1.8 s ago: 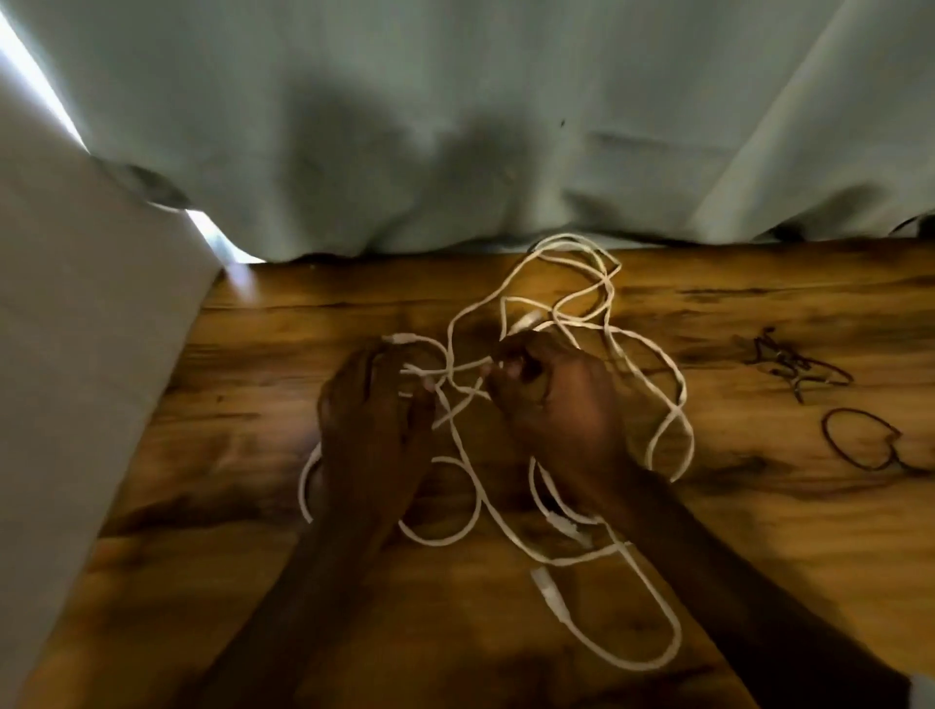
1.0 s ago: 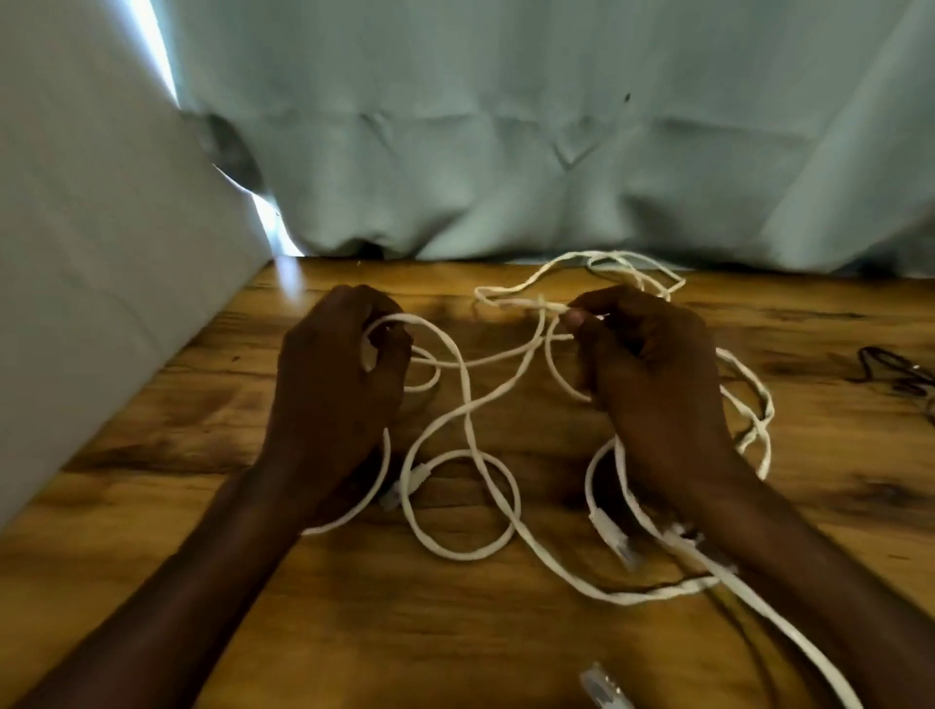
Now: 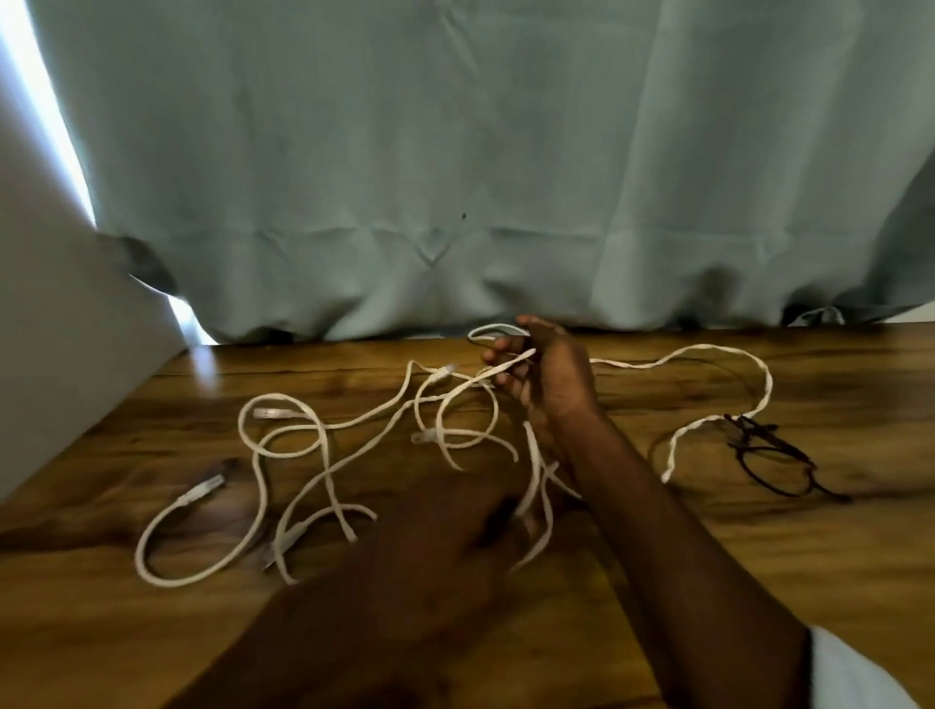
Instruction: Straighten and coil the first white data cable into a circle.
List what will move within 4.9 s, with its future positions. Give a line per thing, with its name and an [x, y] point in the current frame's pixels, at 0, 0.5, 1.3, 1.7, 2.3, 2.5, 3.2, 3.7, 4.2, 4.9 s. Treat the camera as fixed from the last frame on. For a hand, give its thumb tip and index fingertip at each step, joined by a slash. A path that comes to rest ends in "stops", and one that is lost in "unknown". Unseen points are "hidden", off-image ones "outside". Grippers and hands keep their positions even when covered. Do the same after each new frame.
white data cable: [519, 365] [394, 376] [327, 382] [282, 419] [324, 428] [351, 388] [375, 380] [334, 365] [355, 359] [393, 368]
left hand: [544, 521]/[550, 487] [310, 342]/[328, 352] [217, 292]/[275, 285] [195, 297]/[257, 318] [307, 323]/[344, 328] [338, 341]/[375, 368] [360, 374]/[360, 415] [302, 329]/[319, 333] [312, 339]/[335, 347] [361, 368]/[383, 383]
right hand: [527, 329]/[516, 319] [425, 371]/[438, 361] [379, 437]/[357, 401] [371, 446]/[341, 438] [368, 404]/[353, 415] [394, 363]/[377, 368] [422, 343]/[426, 375] [374, 406]/[381, 401] [411, 372]/[418, 393] [467, 339]/[468, 369]

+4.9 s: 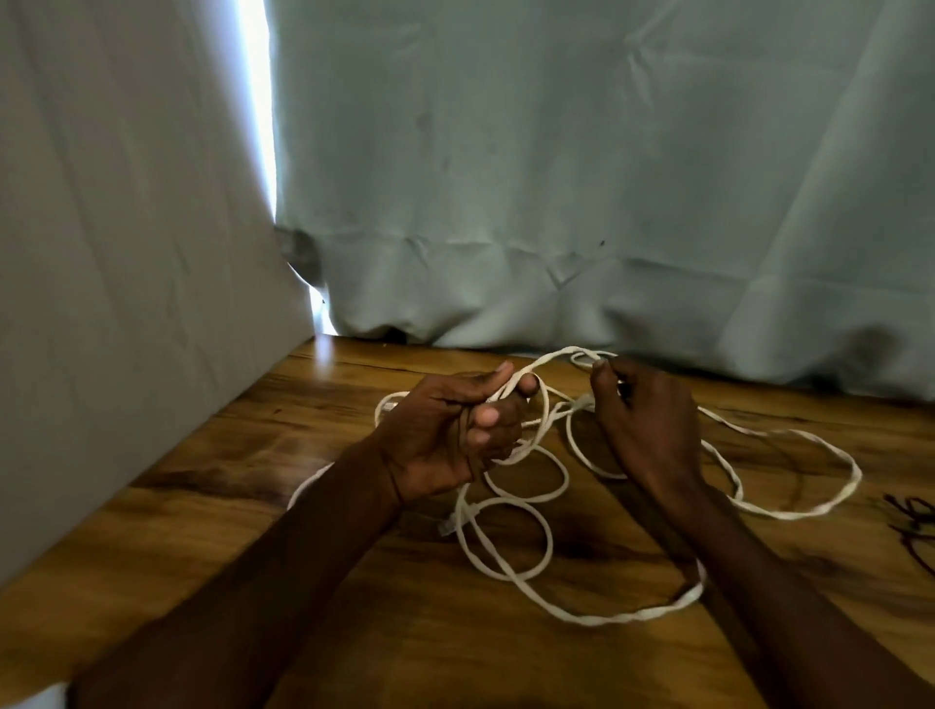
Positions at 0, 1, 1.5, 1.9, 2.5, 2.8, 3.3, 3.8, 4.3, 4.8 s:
white data cable: [538, 380] [470, 393] [495, 407] [511, 369] [418, 362] [497, 402] [503, 399] [510, 380] [502, 397] [512, 386]
left hand: [513, 376]/[540, 394] [478, 333]/[504, 357] [507, 375]/[522, 430] [479, 331]/[485, 359] [400, 294]/[439, 324] [500, 360]/[494, 416] [504, 349]/[488, 405] [509, 387]/[500, 417] [494, 353]/[484, 392] [494, 344]/[487, 375]
right hand: [605, 363]/[599, 394] [465, 451]/[469, 456] [544, 374]/[528, 383] [554, 367]/[543, 382] [442, 489]/[430, 461] [493, 408]/[503, 389] [526, 382]/[532, 379] [542, 376]/[563, 402] [536, 386]/[547, 384] [559, 363]/[545, 386]

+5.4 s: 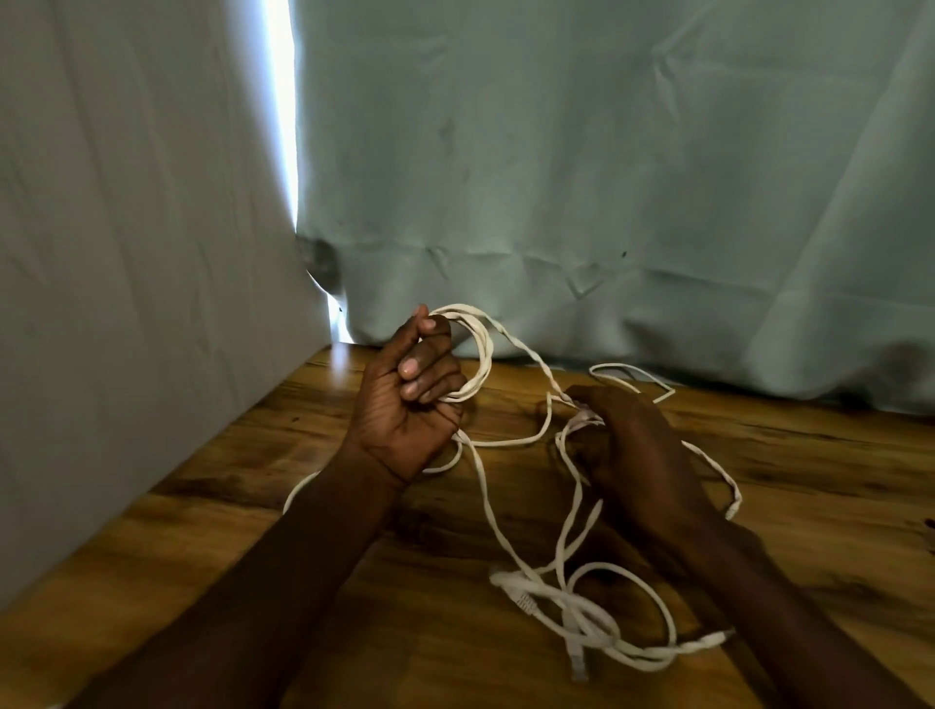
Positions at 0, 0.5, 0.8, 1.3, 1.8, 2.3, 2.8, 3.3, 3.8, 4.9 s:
white data cable: [479, 351] [525, 374] [492, 357] [511, 379] [536, 409] [541, 424] [513, 439] [539, 436] [532, 400] [512, 389]
left hand: [438, 315]/[443, 331] [482, 335]/[488, 356] [450, 328]/[456, 340] [473, 334]/[486, 359] [542, 382]/[544, 423] [552, 419]/[536, 452] [529, 410]/[511, 441] [540, 436]/[518, 465] [529, 392]/[526, 427] [488, 354]/[493, 381]
right hand: [576, 448]/[565, 390] [548, 418]/[562, 361] [625, 410]/[626, 374] [562, 452]/[556, 466] [572, 432]/[561, 434] [619, 397]/[618, 401] [544, 522]/[519, 507] [643, 439]/[638, 430] [583, 421]/[574, 402] [625, 377]/[618, 366]

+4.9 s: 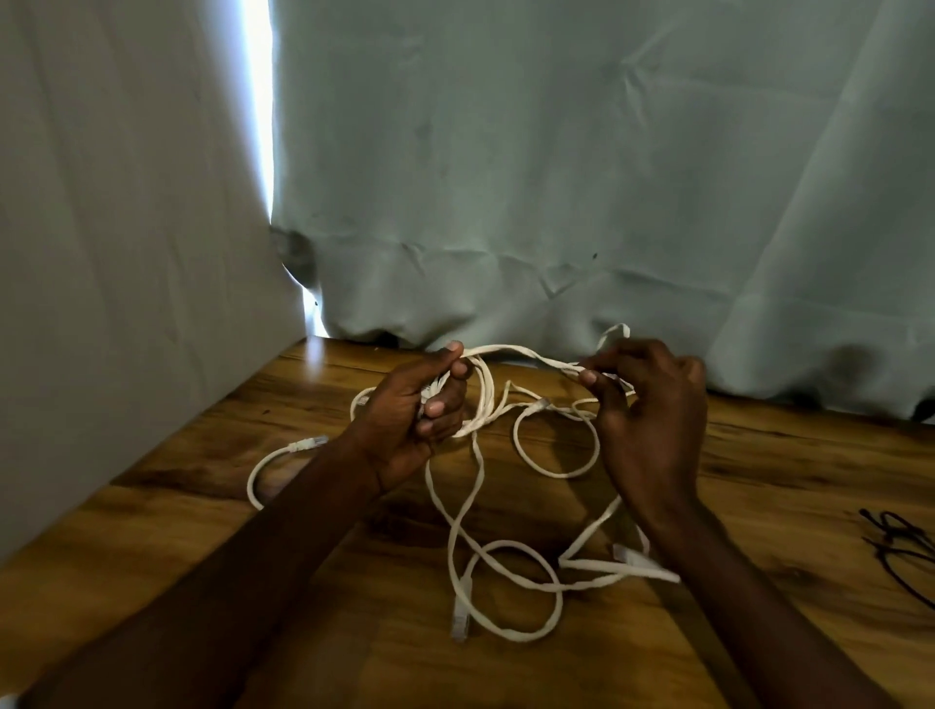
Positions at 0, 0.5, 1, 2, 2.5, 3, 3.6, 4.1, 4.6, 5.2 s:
white data cable: [482, 383] [479, 378] [445, 359] [491, 381] [483, 373] [464, 376] [451, 361] [474, 369] [501, 398] [506, 408]
left hand: [459, 348]/[463, 375] [450, 341]/[455, 367] [410, 329]/[411, 340] [463, 336]/[459, 364] [452, 332]/[455, 357] [433, 343]/[438, 356] [418, 332]/[422, 342] [437, 324]/[452, 347] [496, 364]/[495, 420] [491, 358]/[493, 396]

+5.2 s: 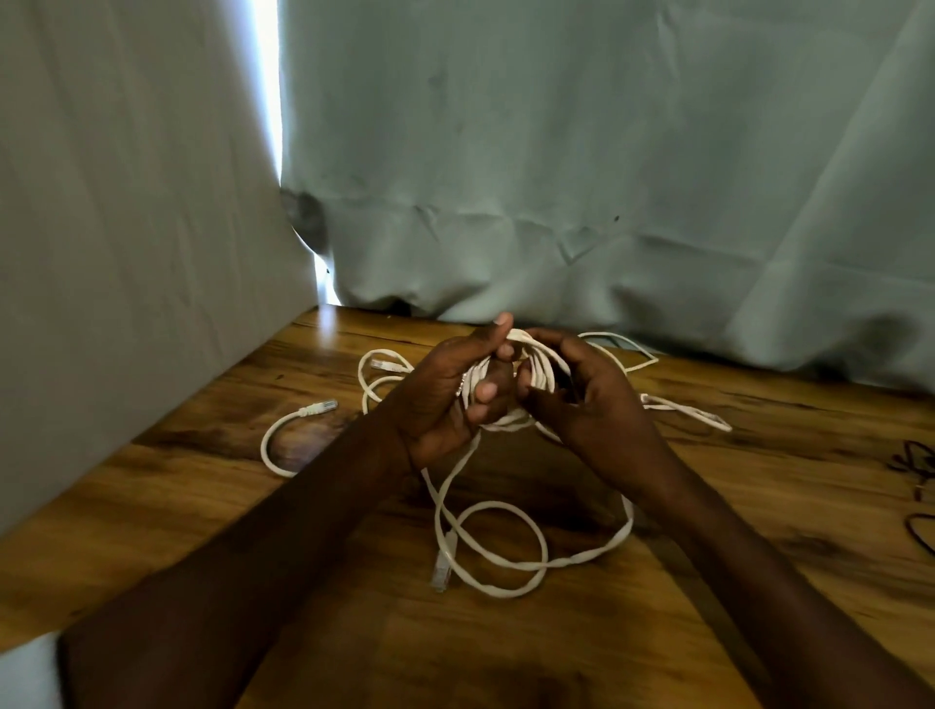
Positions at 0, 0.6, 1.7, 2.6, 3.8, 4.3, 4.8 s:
white data cable: [523, 373] [527, 372] [507, 384] [487, 342] [504, 352] [393, 308] [515, 393]
left hand: [509, 320]/[510, 360] [520, 320]/[519, 359] [511, 328]/[499, 383] [453, 301]/[458, 311] [480, 300]/[490, 336] [358, 250]/[397, 281] [512, 341]/[499, 392]
right hand: [517, 388]/[518, 341] [523, 397]/[505, 347] [498, 388]/[513, 375] [494, 404]/[519, 329] [540, 368]/[532, 363] [458, 431]/[440, 448] [560, 344]/[539, 356]

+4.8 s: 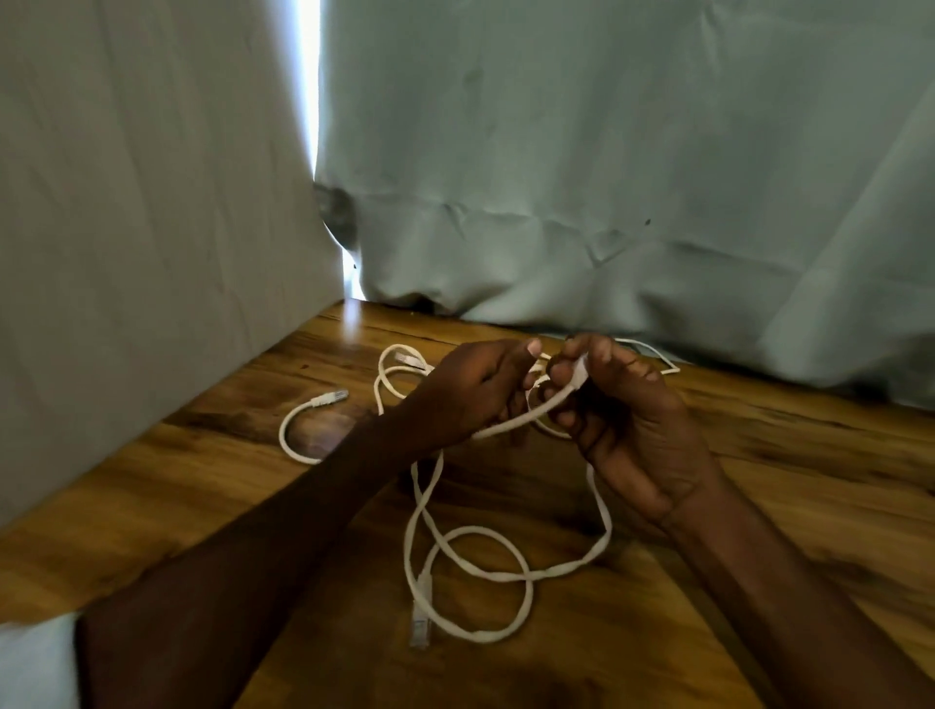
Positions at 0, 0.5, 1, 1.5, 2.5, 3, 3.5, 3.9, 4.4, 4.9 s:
white data cable: [538, 392] [554, 399] [571, 405] [546, 379] [544, 392] [529, 385] [540, 417] [549, 398] stops
left hand: [537, 340]/[521, 392] [548, 330]/[560, 398] [580, 389]/[565, 431] [527, 307]/[547, 364] [530, 337]/[546, 348] [523, 324]/[531, 364] [546, 337]/[560, 407] [542, 339]/[546, 371] [541, 334]/[561, 379] [549, 340]/[551, 341]
right hand: [587, 344]/[566, 354] [640, 331]/[631, 334] [683, 324]/[672, 325] [606, 345]/[585, 351] [565, 365]/[570, 353] [542, 373]/[552, 386] [574, 350]/[574, 378] [599, 343]/[578, 358] [593, 333]/[549, 364] [585, 340]/[552, 369]

